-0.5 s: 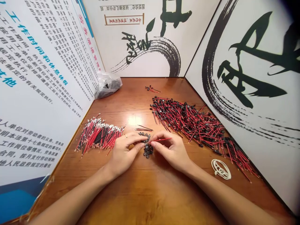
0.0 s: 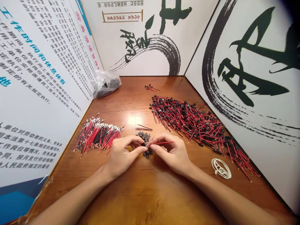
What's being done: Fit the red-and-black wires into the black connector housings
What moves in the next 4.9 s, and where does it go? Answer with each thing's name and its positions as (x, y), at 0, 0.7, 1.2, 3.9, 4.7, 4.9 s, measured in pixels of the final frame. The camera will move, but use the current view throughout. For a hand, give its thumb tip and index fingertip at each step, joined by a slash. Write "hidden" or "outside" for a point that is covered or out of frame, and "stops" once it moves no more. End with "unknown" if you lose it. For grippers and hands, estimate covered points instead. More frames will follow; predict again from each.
black connector housing: (146, 146) (146, 145) (146, 146) hidden (138, 135) (138, 135)
red wire: (161, 143) (160, 145) (160, 147) (177, 187) (147, 135) (148, 134)
left hand: (147, 147)/(144, 144) (147, 148)/(145, 146) (148, 148)/(146, 146) (159, 192)/(159, 196) (137, 137)/(139, 136) (136, 135)/(137, 136)
right hand: (151, 145)/(151, 147) (151, 146)/(149, 148) (152, 147)/(151, 148) (154, 131)/(154, 132) (160, 133)/(159, 136) (159, 133)/(159, 138)

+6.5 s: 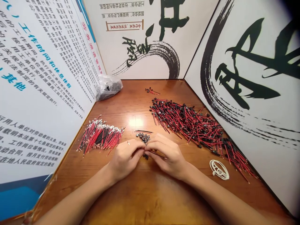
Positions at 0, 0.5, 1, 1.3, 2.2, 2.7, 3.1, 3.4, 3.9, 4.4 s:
black connector housing: (143, 144) (144, 145) (143, 143) (143, 144) (144, 145) (145, 146) (144, 146) (145, 146) (146, 148) (146, 150)
black wire: (157, 154) (157, 150) (157, 146) (158, 143) (160, 144) (159, 146) (158, 148) (159, 145) (158, 150) (158, 150)
left hand: (144, 148)/(147, 150) (144, 145)/(143, 145) (145, 145)/(142, 141) (147, 146)/(144, 142) (146, 147)/(144, 145) (147, 148)/(145, 144) (147, 147)/(145, 145) (147, 148)/(146, 145) (148, 150)/(147, 146) (148, 153)/(148, 149)
right hand: (148, 151)/(144, 152) (150, 148)/(145, 151) (150, 146)/(146, 147) (151, 143)/(148, 145) (151, 146)/(148, 147) (152, 145)/(148, 146) (150, 149)/(145, 149) (150, 147)/(147, 148) (150, 149)/(145, 153) (148, 150)/(151, 154)

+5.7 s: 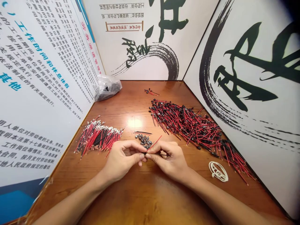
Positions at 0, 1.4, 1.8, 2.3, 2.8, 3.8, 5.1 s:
black connector housing: (145, 154) (142, 148) (141, 145) (144, 153) (143, 147) hidden hidden
red wire: (154, 144) (150, 146) (148, 145) (149, 144) (149, 139) hidden hidden
black wire: (157, 154) (150, 147) (148, 147) (149, 146) (150, 141) hidden hidden
left hand: (147, 156)/(148, 153) (142, 147)/(144, 151) (141, 144)/(138, 150) (149, 158)/(141, 155) (146, 152)/(144, 149) (141, 145)/(141, 149) (137, 139)/(137, 139)
right hand: (146, 154)/(149, 159) (150, 147)/(150, 148) (149, 146)/(151, 151) (148, 144)/(153, 148) (155, 136)/(155, 141) (152, 133)/(153, 134) (159, 133)/(158, 135)

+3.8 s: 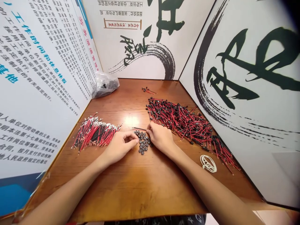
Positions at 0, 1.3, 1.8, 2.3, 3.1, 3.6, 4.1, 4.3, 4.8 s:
black wire: (140, 129) (144, 130) (146, 135) (148, 142) (152, 144) stops
left hand: (139, 140)/(139, 144) (134, 135)/(134, 134) (135, 136)/(135, 138) (141, 138)/(139, 143) (145, 142)/(140, 146) (138, 147)/(138, 151) (139, 152)/(140, 152) (139, 151)/(140, 152) (137, 138)/(134, 138)
right hand: (148, 129)/(149, 131) (156, 130)/(154, 131) (153, 137)/(152, 139) (147, 141)/(141, 144) (146, 144)/(142, 147) (148, 141)/(146, 142) (148, 140)/(148, 141) (147, 141)/(147, 141) (146, 143)/(146, 145)

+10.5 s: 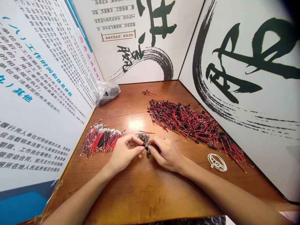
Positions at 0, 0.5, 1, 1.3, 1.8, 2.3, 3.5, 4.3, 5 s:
black wire: (153, 146) (155, 146) (154, 147) (155, 147) (154, 148) (155, 148) (147, 137) (141, 133) (140, 133)
black connector housing: (144, 146) (145, 146) (145, 147) (145, 147) (146, 149) (147, 149) (137, 136) (132, 133) (131, 134)
left hand: (147, 147)/(141, 146) (148, 148)/(141, 146) (149, 149)/(142, 148) (148, 150)/(145, 147) (148, 152)/(145, 149) (148, 151)/(145, 149) (138, 139)/(135, 138) (134, 135)/(129, 134) (133, 136)/(128, 135)
right hand: (150, 146)/(149, 149) (149, 146)/(149, 149) (147, 148)/(150, 150) (147, 148)/(150, 150) (148, 150)/(151, 151) (148, 150)/(151, 151) (154, 135)/(155, 137) (157, 134)/(155, 137) (151, 135)/(150, 135)

